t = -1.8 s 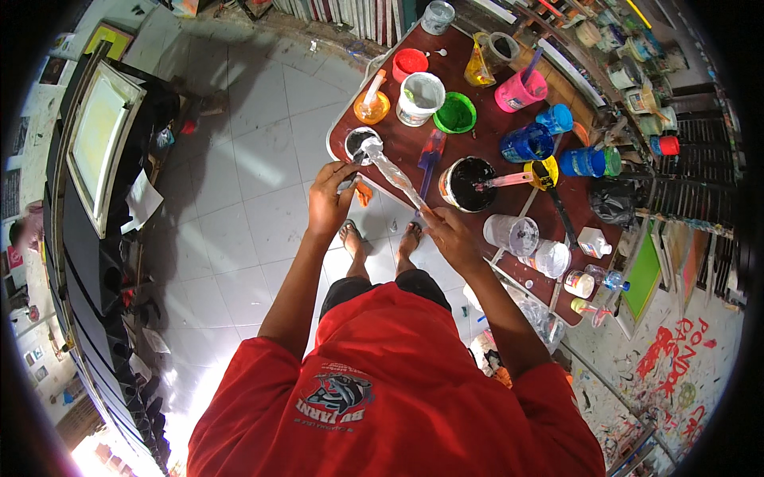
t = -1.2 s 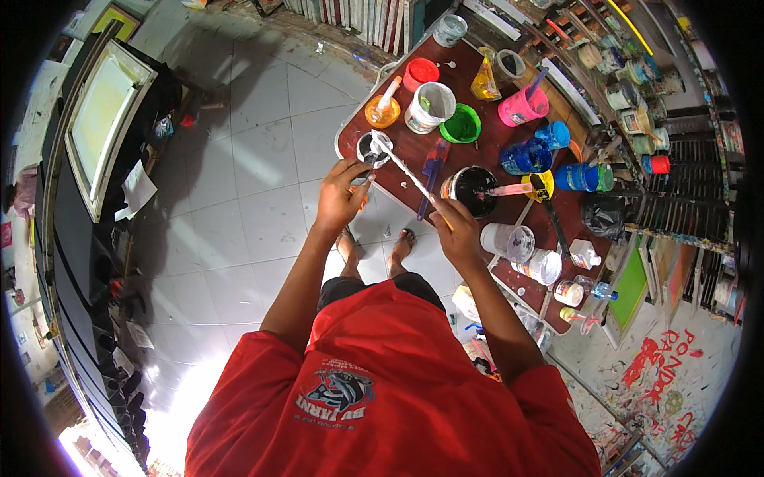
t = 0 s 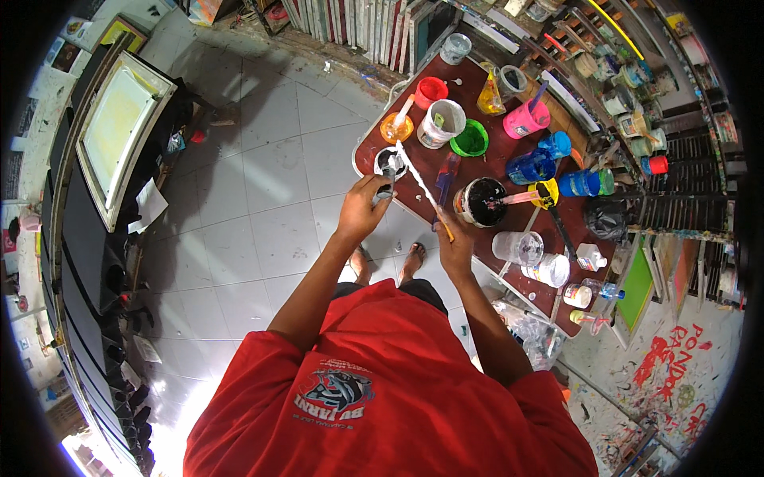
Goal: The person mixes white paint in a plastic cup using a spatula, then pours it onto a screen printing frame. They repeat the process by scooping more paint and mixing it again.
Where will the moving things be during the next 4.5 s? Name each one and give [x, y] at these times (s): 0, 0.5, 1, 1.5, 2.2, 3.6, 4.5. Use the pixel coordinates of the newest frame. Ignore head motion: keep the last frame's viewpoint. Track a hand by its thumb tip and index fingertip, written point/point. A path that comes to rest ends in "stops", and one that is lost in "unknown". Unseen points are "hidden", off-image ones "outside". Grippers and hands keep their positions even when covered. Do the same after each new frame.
orange-handled metal spatula: [425, 191] [407, 207] [415, 217] [448, 229] [527, 285] [558, 296] [522, 256]
left hand: [391, 196]/[389, 183] [379, 195]/[385, 182] [380, 194]/[384, 180] [384, 200]/[384, 183] [366, 215]/[362, 181] [353, 251]/[350, 236] [346, 255]/[338, 236]
right hand: [436, 226]/[438, 208] [413, 246]/[415, 227] [429, 255]/[426, 235] [468, 262]/[464, 251] [533, 331]/[528, 319] [557, 327]/[564, 316] [521, 267]/[525, 262]

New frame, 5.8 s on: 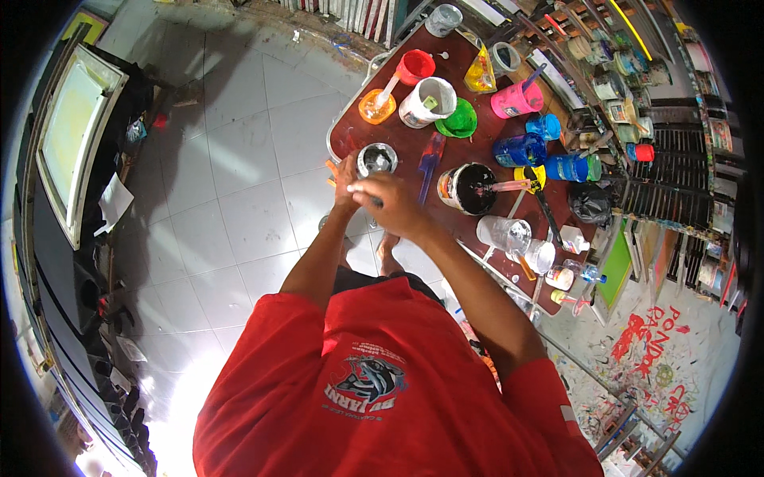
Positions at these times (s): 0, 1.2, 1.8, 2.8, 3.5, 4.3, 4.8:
small plastic cup of grey-white paint: [377, 161] [254, 219] [244, 260] [183, 321] [113, 330] [131, 334] [126, 361]
long black spatula: [376, 194] [258, 358] [292, 357] [217, 418] [170, 464] [156, 475] [158, 459]
left hand: [374, 176]/[361, 151] [295, 226]/[219, 197] [276, 261]/[220, 251] [206, 326]/[167, 318] [137, 344]/[102, 333] [166, 361]/[120, 330] [167, 391]/[111, 353]
right hand: [357, 195]/[353, 187] outside/[356, 403] [305, 380]/[326, 386] outside outside outside outside

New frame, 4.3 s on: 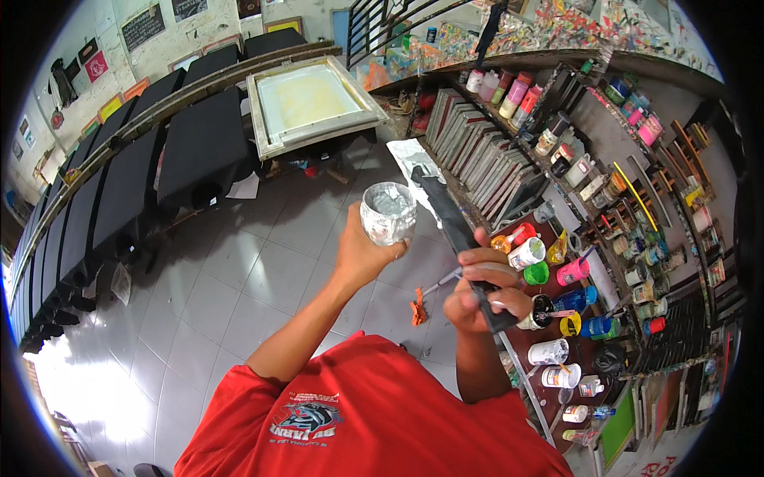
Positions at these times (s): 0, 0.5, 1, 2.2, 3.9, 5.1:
small plastic cup of grey-white paint: [388, 212] [398, 210] [390, 215] [395, 235] [373, 210] [360, 227]
long black spatula: [451, 224] [437, 234] [441, 269] [416, 249] [417, 285] [425, 235]
left hand: [405, 242]/[373, 206] [416, 244]/[387, 197] [407, 245]/[378, 205] [413, 263]/[384, 224] [388, 239]/[360, 201] [379, 245]/[342, 213]
right hand: [460, 302]/[494, 292] [420, 296]/[461, 301] [433, 349]/[471, 349] [402, 341]/[410, 349] [419, 387]/[434, 397] [514, 272]/[520, 277]

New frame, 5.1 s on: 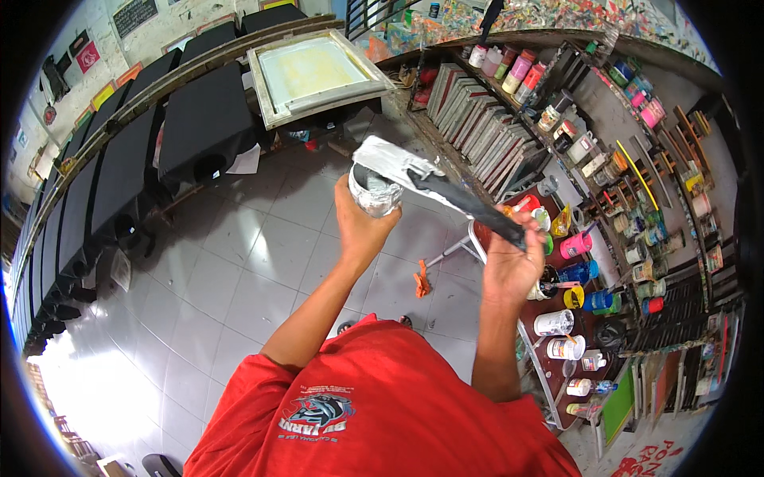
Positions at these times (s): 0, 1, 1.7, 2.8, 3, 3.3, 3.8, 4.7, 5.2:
small plastic cup of grey-white paint: [376, 188] [377, 220] [362, 233] [357, 236] [356, 241] [349, 245] [344, 249] [352, 238] [356, 252]
long black spatula: [444, 193] [466, 238] [433, 240] [401, 251] [410, 222] [400, 230] [364, 242] [384, 275] [380, 263]
left hand: [396, 206]/[357, 174] [379, 240]/[361, 197] [376, 245]/[341, 211] [373, 261]/[344, 214] [369, 261]/[340, 216] [362, 262]/[337, 220] [353, 270]/[335, 222] [356, 262]/[338, 215] [354, 279]/[349, 227]
right hand: [532, 230]/[537, 234] [535, 267]/[540, 276] [542, 216]/[504, 231] [378, 275]/[388, 263] [388, 252]/[397, 249] [400, 269]/[396, 262] [420, 309]/[410, 288] [415, 350]/[405, 310] [416, 336]/[410, 303]

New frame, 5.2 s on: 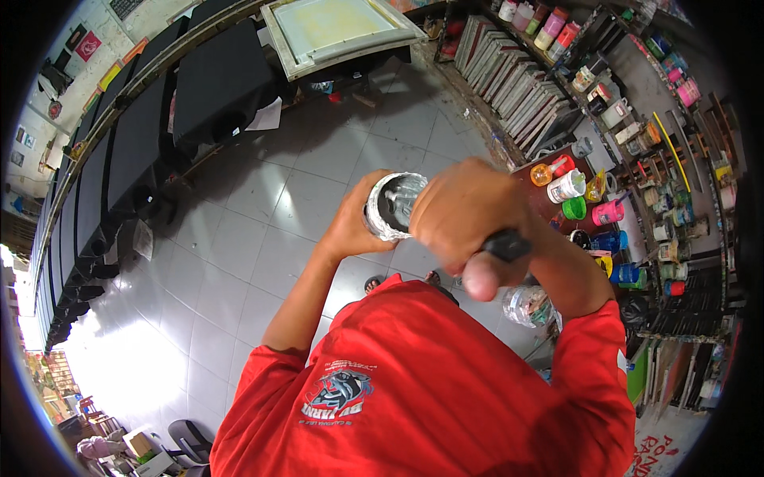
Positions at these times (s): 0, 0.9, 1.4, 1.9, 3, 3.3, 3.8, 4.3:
small plastic cup of grey-white paint: [395, 206] [365, 171] [376, 105] [374, 79] [333, 22] [337, 24] [333, 21] [327, 22]
long black spatula: [454, 223] [401, 128] outside [425, 35] outside outside outside outside
left hand: [393, 235]/[388, 179] [379, 192]/[346, 147] [386, 127]/[365, 84] [377, 94]/[356, 61] [329, 34]/[331, 9] [334, 35]/[334, 11] [332, 35]/[326, 10] [332, 33]/[319, 10]
right hand: [508, 319]/[478, 271] [432, 141]/[429, 162] outside/[462, 21] [441, 26]/[433, 31] outside outside outside outside

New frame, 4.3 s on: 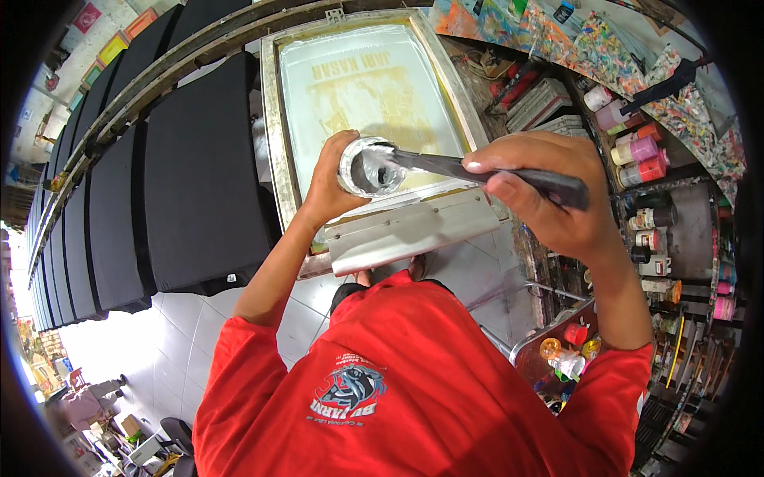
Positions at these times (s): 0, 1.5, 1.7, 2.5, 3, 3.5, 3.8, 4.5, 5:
small plastic cup of grey-white paint: [371, 167] [385, 177] [382, 180] [398, 199] [374, 190] [371, 191] [370, 187] [385, 181] [397, 207]
long black spatula: [466, 169] [454, 204] [454, 234] [445, 233] [421, 232] [395, 258] [392, 292] [408, 303] [392, 337]
left hand: [376, 192]/[360, 134] [391, 205]/[369, 146] [389, 208]/[366, 146] [402, 229]/[381, 164] [391, 215]/[354, 155] [377, 209]/[338, 158] [383, 218]/[353, 153] [338, 174]/[390, 157] [345, 176]/[409, 167]
right hand: [485, 193]/[480, 173] [534, 240]/[504, 247] [591, 319]/[518, 274] [594, 216]/[520, 233] [629, 290]/[508, 274] [595, 295]/[495, 270] [544, 460]/[483, 342] outside/[453, 423] outside/[451, 430]

